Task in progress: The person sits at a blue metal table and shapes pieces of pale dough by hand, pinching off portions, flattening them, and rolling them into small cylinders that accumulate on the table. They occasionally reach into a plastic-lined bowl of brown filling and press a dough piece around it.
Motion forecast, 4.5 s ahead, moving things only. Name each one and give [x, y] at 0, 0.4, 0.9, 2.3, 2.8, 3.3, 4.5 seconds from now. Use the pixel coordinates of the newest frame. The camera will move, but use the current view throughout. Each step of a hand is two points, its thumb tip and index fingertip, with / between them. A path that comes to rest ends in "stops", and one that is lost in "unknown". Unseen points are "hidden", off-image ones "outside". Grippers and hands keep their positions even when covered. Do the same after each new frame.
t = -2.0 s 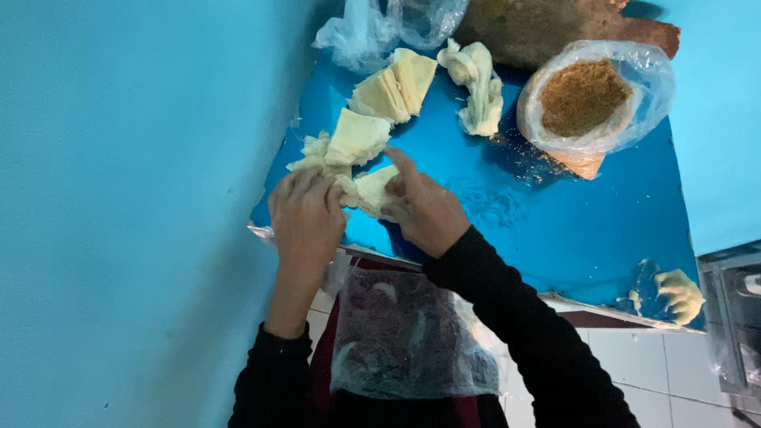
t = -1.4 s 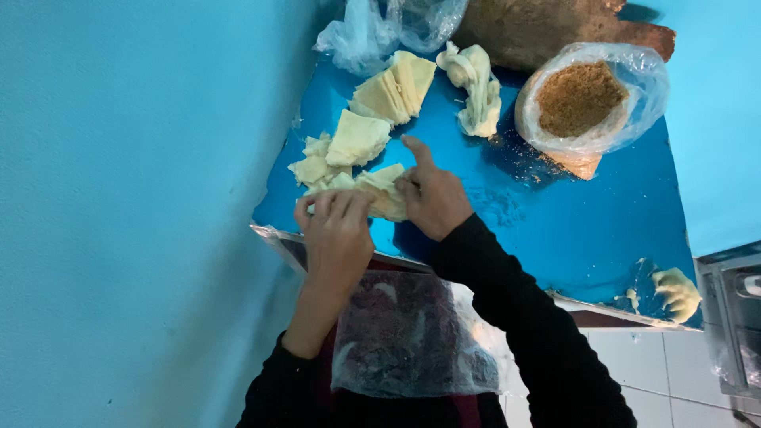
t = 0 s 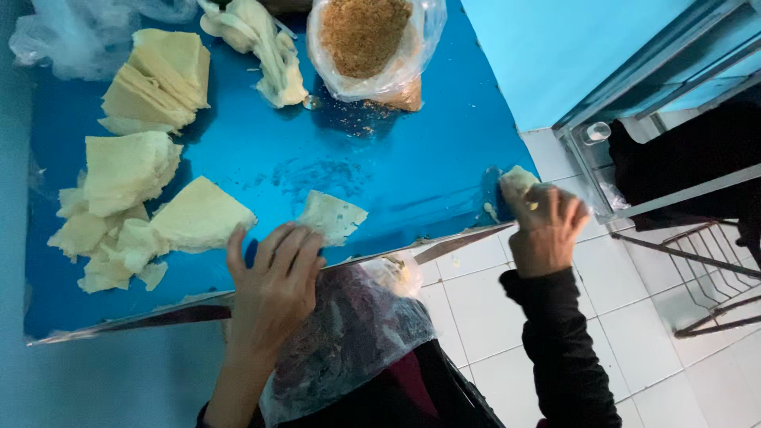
left hand: [321, 257]/[317, 238] [326, 274]/[322, 245] [320, 281]/[314, 250] [288, 247]/[274, 248] [297, 242]/[286, 245] [309, 262]/[312, 242] [319, 223]/[312, 219]
right hand: [539, 222]/[506, 189] [382, 220]/[336, 210] [350, 226]/[315, 221] [311, 230]/[302, 197] [359, 218]/[345, 168] [353, 224]/[321, 174] [327, 228]/[290, 150]

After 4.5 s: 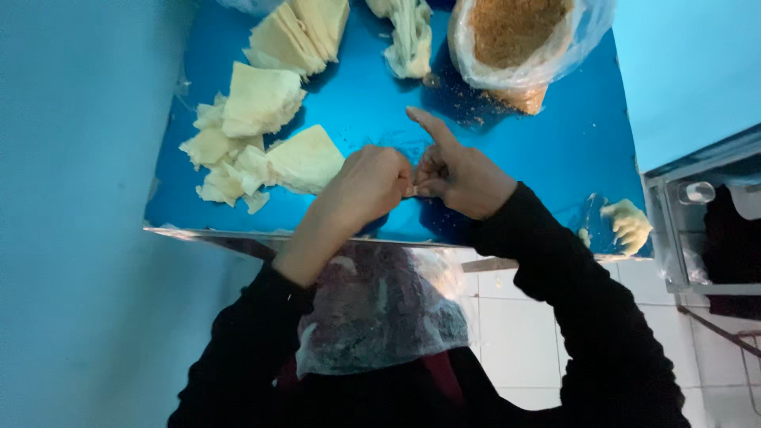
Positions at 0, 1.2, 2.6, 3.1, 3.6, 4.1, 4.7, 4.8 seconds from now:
thin pale dough wrapper: [414, 190] [419, 168] [509, 178] stops
thin pale dough wrapper: hidden hidden [313, 150] [314, 137] [441, 93] [414, 187] [425, 156] [435, 137]
left hand: [410, 190]/[404, 185] [394, 186]/[398, 178] [284, 189]/[284, 151] [313, 201]/[321, 153] [308, 198]/[312, 159] [422, 207]/[407, 191] [410, 148]/[411, 144] [413, 137]/[421, 129]
right hand: [419, 196]/[412, 114] [428, 176]/[420, 128] [405, 176]/[417, 124] [330, 142]/[332, 97] [458, 74]/[482, 31] [437, 202]/[437, 155] [451, 142]/[469, 75] [460, 133]/[480, 70]

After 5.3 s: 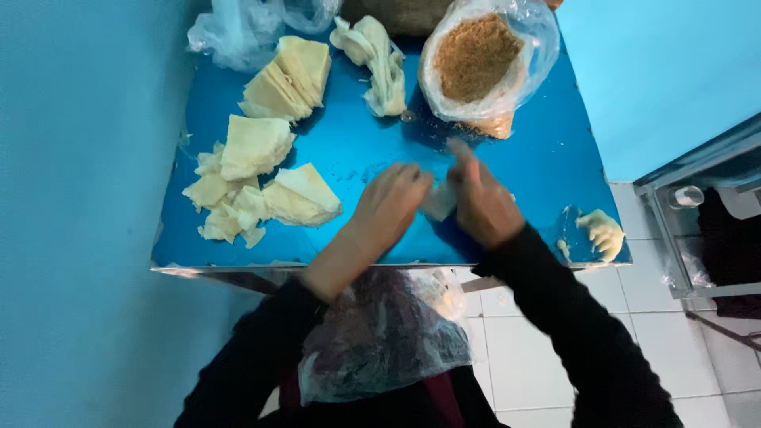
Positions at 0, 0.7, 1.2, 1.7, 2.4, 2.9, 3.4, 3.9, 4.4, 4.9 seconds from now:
thin pale dough wrapper: [439, 201] [427, 182] [404, 231] stops
left hand: [422, 189]/[426, 184] [404, 196]/[415, 178] [383, 255]/[394, 239] [393, 269]/[391, 245] [390, 266]/[389, 244] [387, 256]/[381, 237] [375, 243]/[360, 234] [373, 239]/[363, 235] [382, 239]/[373, 233] [383, 259]/[394, 237]
right hand: [454, 179]/[454, 140] [453, 193]/[474, 143] [617, 264]/[591, 225] [451, 229]/[404, 209] [498, 157]/[463, 145] [436, 74]/[463, 17] [444, 139]/[455, 104] [425, 240]/[405, 205] [443, 232]/[430, 191] [448, 236]/[432, 190]

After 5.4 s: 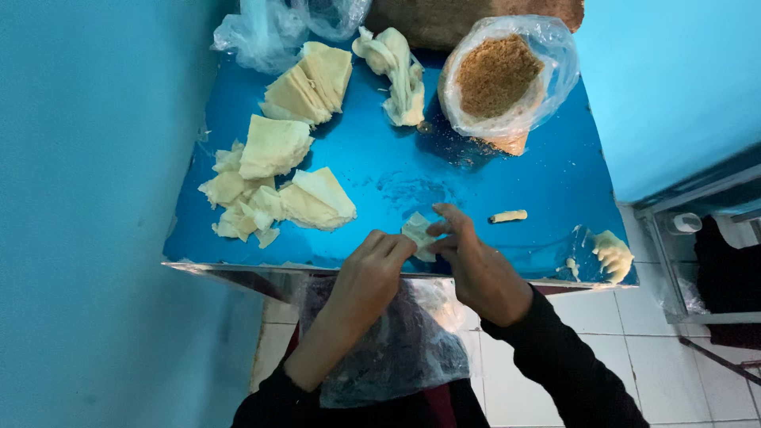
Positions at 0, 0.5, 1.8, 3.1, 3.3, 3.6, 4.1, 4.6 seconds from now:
thin pale dough wrapper: [420, 235] [416, 225] [421, 236] [489, 171] stops
thin pale dough wrapper: hidden hidden [320, 193] [395, 150] [407, 193] [417, 234] stops
left hand: [398, 259]/[410, 246] [405, 253]/[414, 236] [400, 265]/[404, 250] [304, 242]/[315, 206] [312, 242]/[320, 206] [404, 277]/[412, 249] [399, 282]/[411, 255] [392, 279]/[410, 254]
right hand: [450, 256]/[441, 207] [427, 238]/[416, 186] [449, 257]/[433, 225] [422, 144]/[439, 106] [434, 209]/[435, 167] [462, 248]/[439, 206] [453, 205]/[440, 193] [473, 93]/[498, 38]

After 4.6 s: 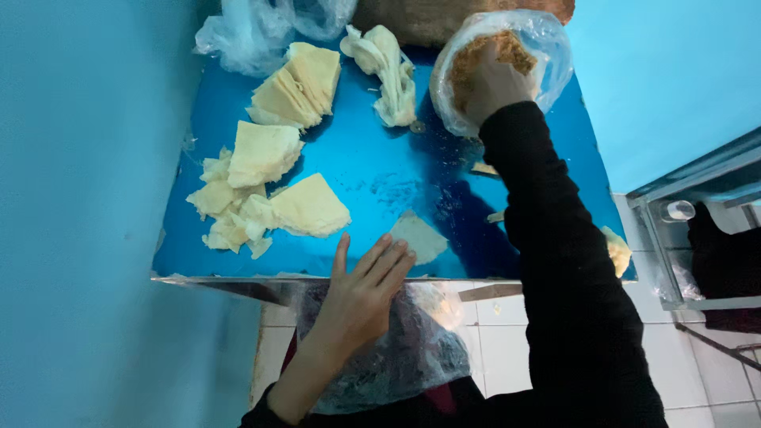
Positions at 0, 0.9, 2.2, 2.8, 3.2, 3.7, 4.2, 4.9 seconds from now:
thin pale dough wrapper: [419, 238] [419, 238] [419, 238] [412, 227] [416, 224] [415, 240] [415, 222] [514, 209]
left hand: [391, 284]/[409, 257] [389, 251]/[378, 247] [401, 250]/[408, 240] [395, 243]/[397, 238] [393, 232]/[395, 219] [393, 263]/[395, 247] [397, 235]/[370, 191] [288, 218]/[278, 192]
right hand: [467, 90]/[491, 33] [407, 240]/[412, 208] [429, 263]/[424, 209] [427, 238]/[420, 200] [426, 232]/[414, 194] [434, 247]/[432, 210] [437, 220]/[432, 188] [427, 218]/[419, 182]

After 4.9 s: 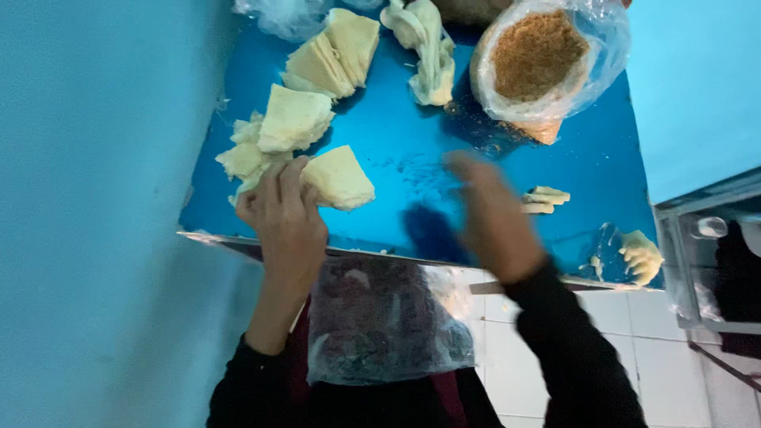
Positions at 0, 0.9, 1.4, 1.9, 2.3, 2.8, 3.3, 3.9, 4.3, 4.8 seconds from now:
thin pale dough wrapper: [339, 175] [482, 128] [442, 213] [447, 211] [442, 231] [441, 240] [441, 240] [441, 240] [436, 234] [441, 227]
left hand: [313, 189]/[306, 162] [341, 194]/[341, 178] [428, 230]/[428, 207] [432, 205]/[428, 203] [401, 248]/[419, 230] [415, 244]/[417, 226] [425, 236]/[422, 230] [422, 266]/[420, 251] [427, 250]/[418, 245] [417, 220]/[411, 210]
right hand: [455, 203]/[452, 164] [508, 139]/[526, 106] [458, 216]/[464, 188] [465, 215]/[467, 172] [487, 251]/[478, 227] [684, 327]/[661, 275] [581, 280]/[546, 249] [496, 217]/[478, 203] [452, 263]/[450, 221] [461, 226]/[464, 188]

